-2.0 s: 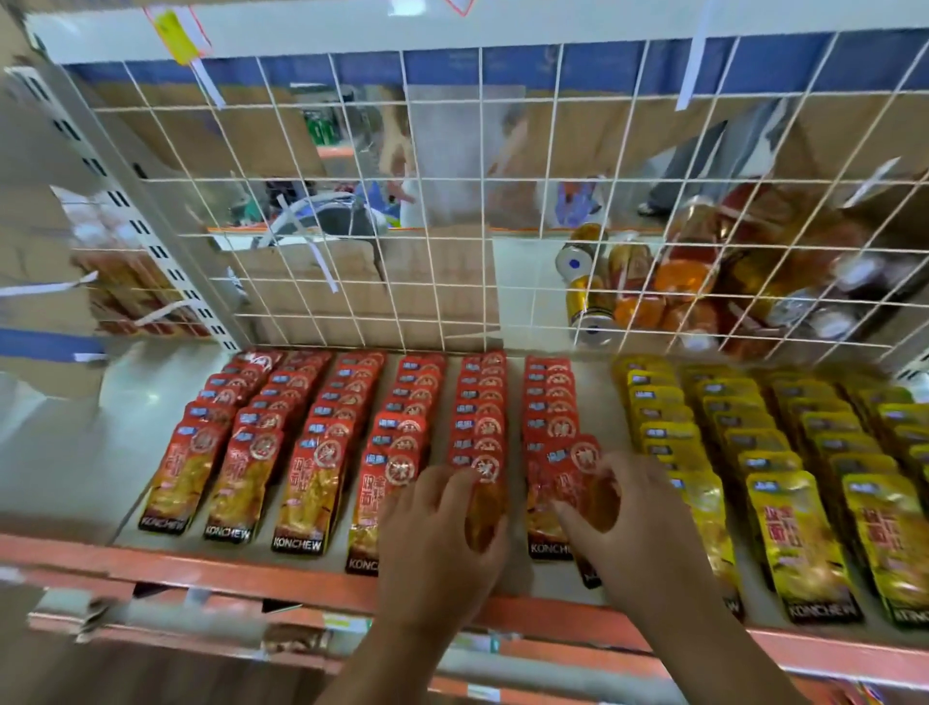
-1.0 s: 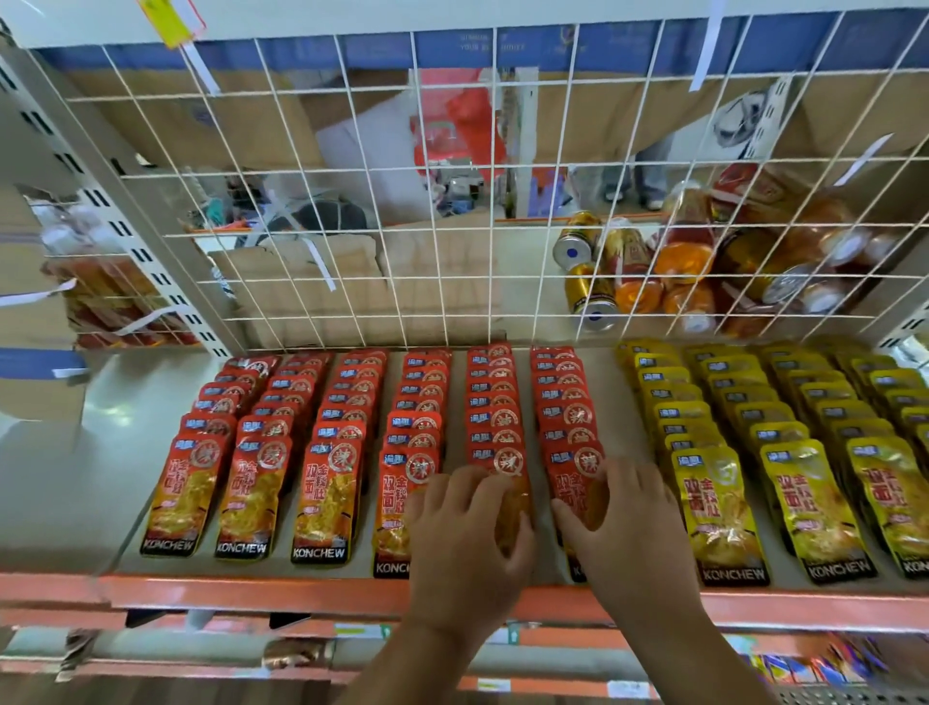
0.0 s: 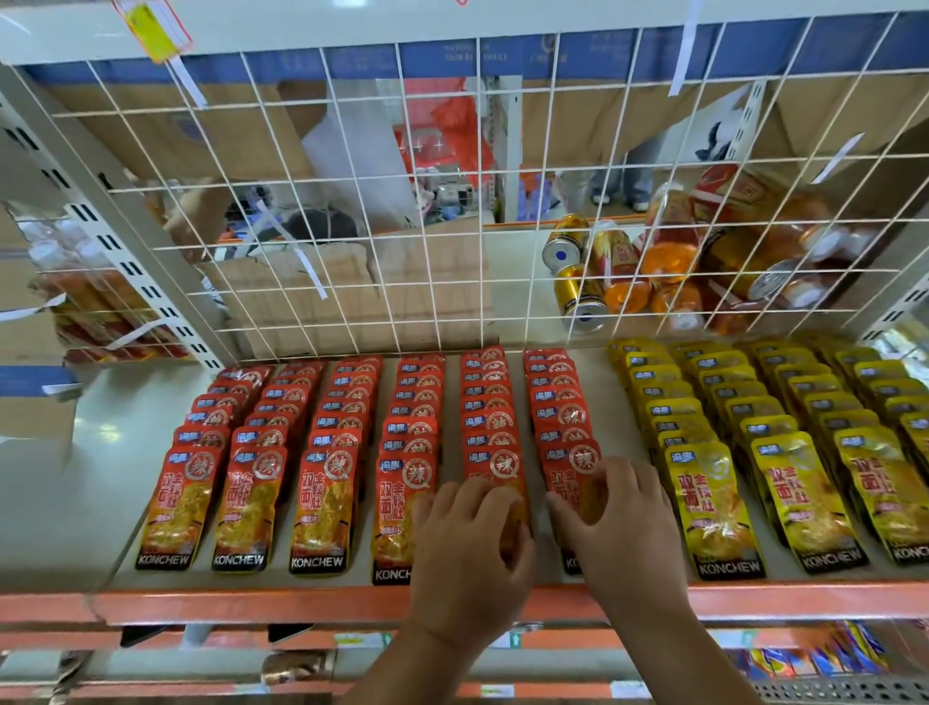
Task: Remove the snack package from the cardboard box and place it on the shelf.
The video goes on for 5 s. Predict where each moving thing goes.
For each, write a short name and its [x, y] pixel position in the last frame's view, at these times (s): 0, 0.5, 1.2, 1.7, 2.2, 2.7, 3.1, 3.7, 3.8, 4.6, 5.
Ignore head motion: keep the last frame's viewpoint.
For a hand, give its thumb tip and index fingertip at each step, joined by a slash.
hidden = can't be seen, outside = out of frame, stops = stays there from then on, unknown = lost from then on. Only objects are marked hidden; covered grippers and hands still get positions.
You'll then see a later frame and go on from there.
left hand: [531, 532]/[520, 507] [480, 542]/[477, 516] [191, 528]/[197, 494] [205, 527]/[199, 488] [219, 529]/[198, 489] [208, 524]/[191, 492] [215, 518]/[193, 490] [210, 511]/[190, 480] stops
right hand: [547, 493]/[592, 471] [540, 472]/[560, 450] [213, 427]/[225, 426] [196, 402]/[198, 399] [212, 408]/[200, 405] [192, 420]/[206, 420] [198, 423]/[206, 415] [199, 420]/[195, 416] [202, 425]/[198, 418] [209, 413]/[214, 406] [212, 405]/[214, 413]

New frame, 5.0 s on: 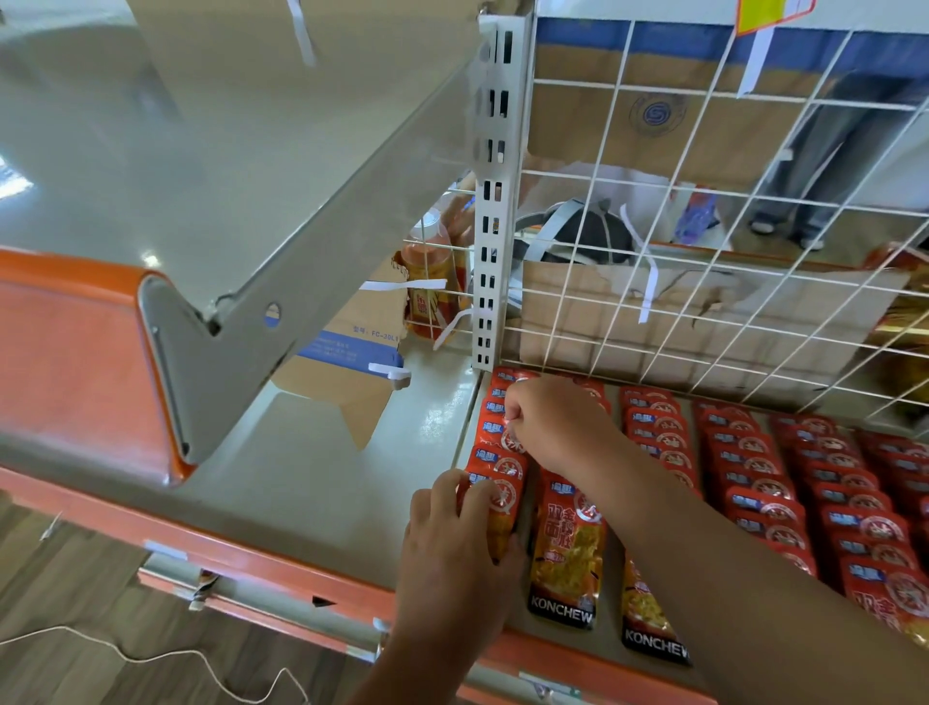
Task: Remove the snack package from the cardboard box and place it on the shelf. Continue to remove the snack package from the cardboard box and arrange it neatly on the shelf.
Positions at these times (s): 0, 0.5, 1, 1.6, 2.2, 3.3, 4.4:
right hand: [515, 414]/[515, 422] [520, 411]/[515, 422] [515, 404]/[513, 400] [526, 401]/[512, 396] [518, 401]/[510, 401] [511, 405]/[510, 417] [521, 392]/[514, 384]

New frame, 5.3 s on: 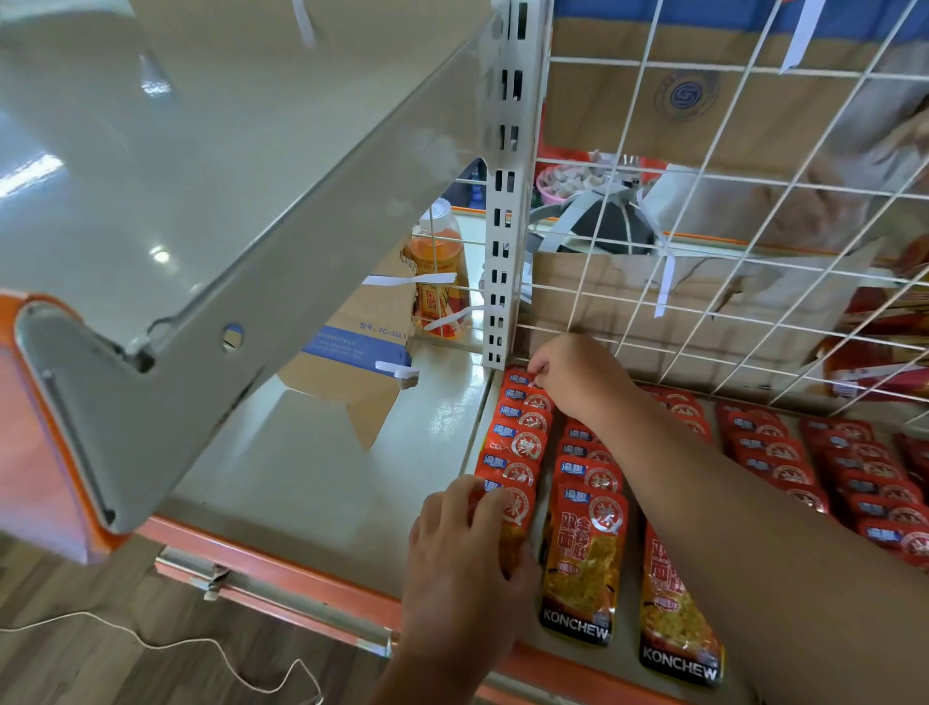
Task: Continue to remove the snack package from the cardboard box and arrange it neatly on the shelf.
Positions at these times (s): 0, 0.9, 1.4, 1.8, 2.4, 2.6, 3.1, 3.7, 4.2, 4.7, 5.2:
left hand: [539, 549]/[510, 499] [540, 549]/[509, 498] [537, 550]/[506, 499] [536, 551]/[504, 499] [538, 550]/[504, 498] [538, 547]/[504, 496] [535, 548]/[505, 499] [542, 551]/[507, 497] [582, 566]/[560, 514] [618, 599]/[602, 533] [624, 598]/[599, 534]
right hand: [538, 376]/[531, 366] [538, 368]/[537, 374] [531, 381]/[525, 388] [530, 381]/[524, 389] [522, 399]/[521, 403] [523, 397]/[520, 403] [527, 397]/[527, 405] [539, 385]/[547, 396] [632, 378]/[630, 385] [604, 395]/[598, 392] [604, 393]/[596, 396]

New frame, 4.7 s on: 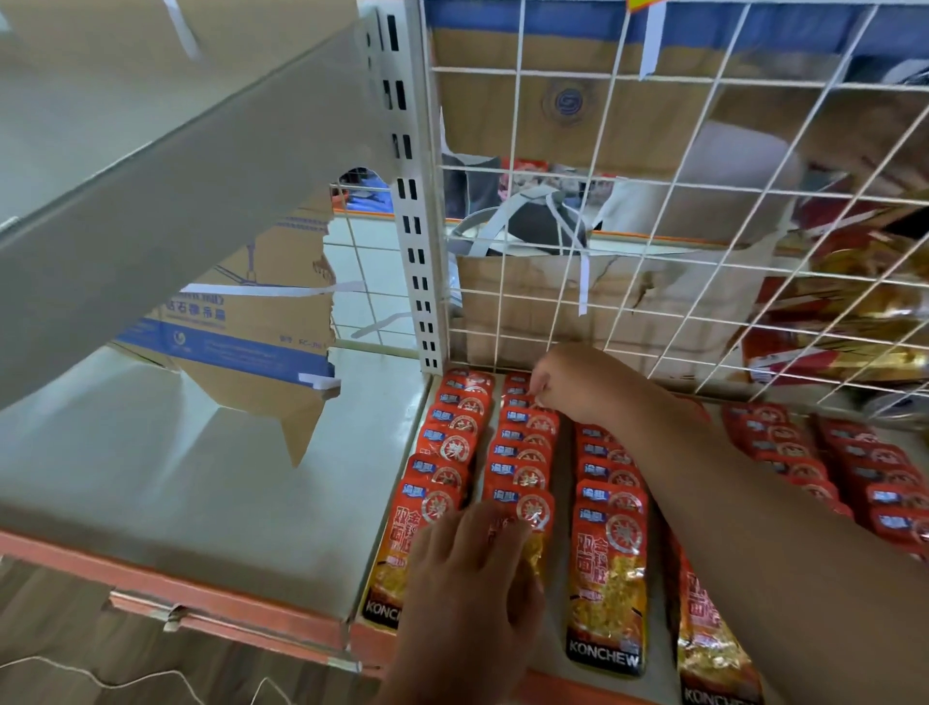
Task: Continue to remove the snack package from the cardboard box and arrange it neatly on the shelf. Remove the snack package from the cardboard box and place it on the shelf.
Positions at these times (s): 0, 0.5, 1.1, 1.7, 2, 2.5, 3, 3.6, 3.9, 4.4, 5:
right hand: [535, 394]/[531, 391] [535, 392]/[528, 396] [533, 390]/[533, 395] [545, 376]/[533, 374] [545, 373]/[535, 380] [536, 401]/[528, 409] [537, 399]/[529, 407] [532, 420]/[531, 432] [528, 426]/[528, 439] [532, 435]/[532, 443] [535, 439]/[530, 445]

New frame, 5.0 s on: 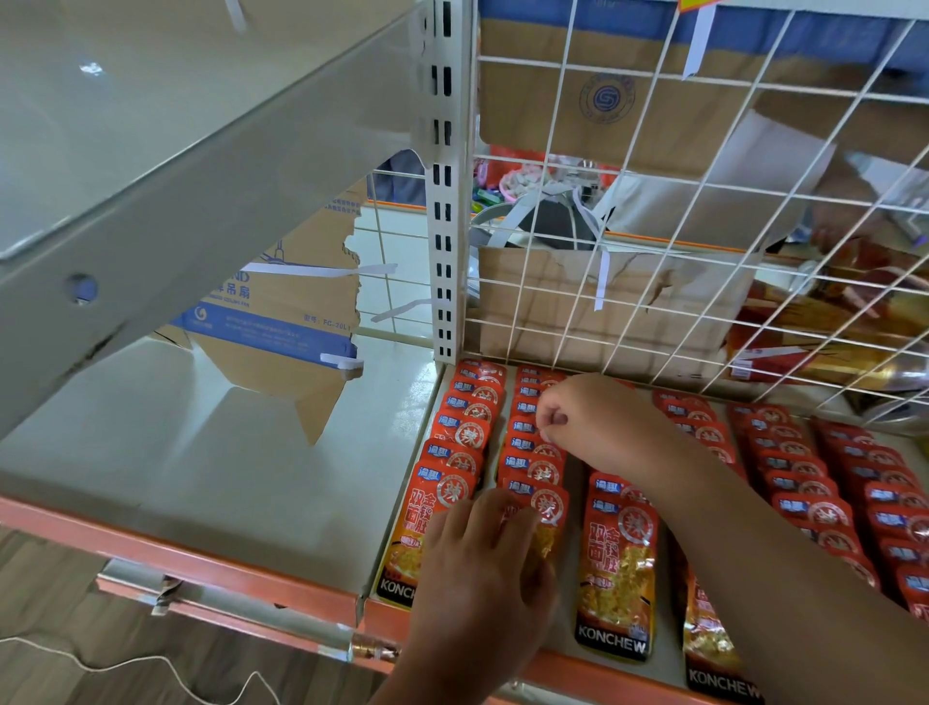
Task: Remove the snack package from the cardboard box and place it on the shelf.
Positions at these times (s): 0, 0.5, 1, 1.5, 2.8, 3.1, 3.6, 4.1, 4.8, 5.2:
left hand: [561, 578]/[539, 521] [554, 572]/[535, 519] [548, 566]/[529, 515] [546, 565]/[527, 515] [666, 611]/[647, 551] [668, 611]/[647, 551] [667, 610]/[648, 552] [663, 611]/[645, 550] [660, 604]/[645, 552] [659, 603]/[645, 553]
right hand: [550, 429]/[544, 434] [540, 447]/[533, 444] [540, 445]/[537, 451] [539, 445]/[544, 459] [628, 388]/[622, 390] [625, 391]/[622, 393] [631, 384]/[621, 384] [624, 397]/[617, 398] [617, 435]/[616, 434] [617, 439]/[616, 439]

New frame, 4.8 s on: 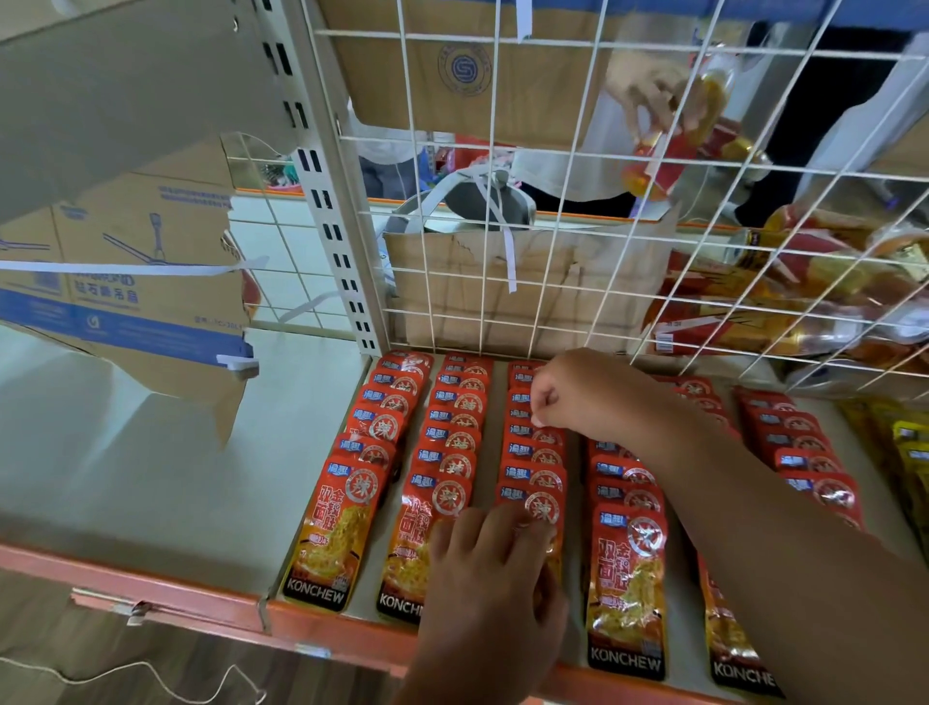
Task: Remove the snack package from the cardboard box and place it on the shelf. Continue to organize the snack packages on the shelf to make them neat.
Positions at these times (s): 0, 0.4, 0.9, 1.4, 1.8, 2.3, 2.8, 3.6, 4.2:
left hand: [562, 585]/[550, 533] [561, 584]/[550, 534] [557, 580]/[546, 536] [556, 580]/[549, 543] [560, 579]/[551, 549] [559, 579]/[552, 552] [601, 584]/[596, 543] [663, 621]/[663, 577] [666, 626]/[665, 581]
right hand: [531, 417]/[532, 417] [531, 422]/[533, 422] [530, 424]/[532, 424] [527, 443]/[530, 448] [527, 442]/[531, 444] [529, 461]/[527, 466] [640, 402]/[638, 408] [633, 379]/[625, 390] [617, 377]/[600, 372]

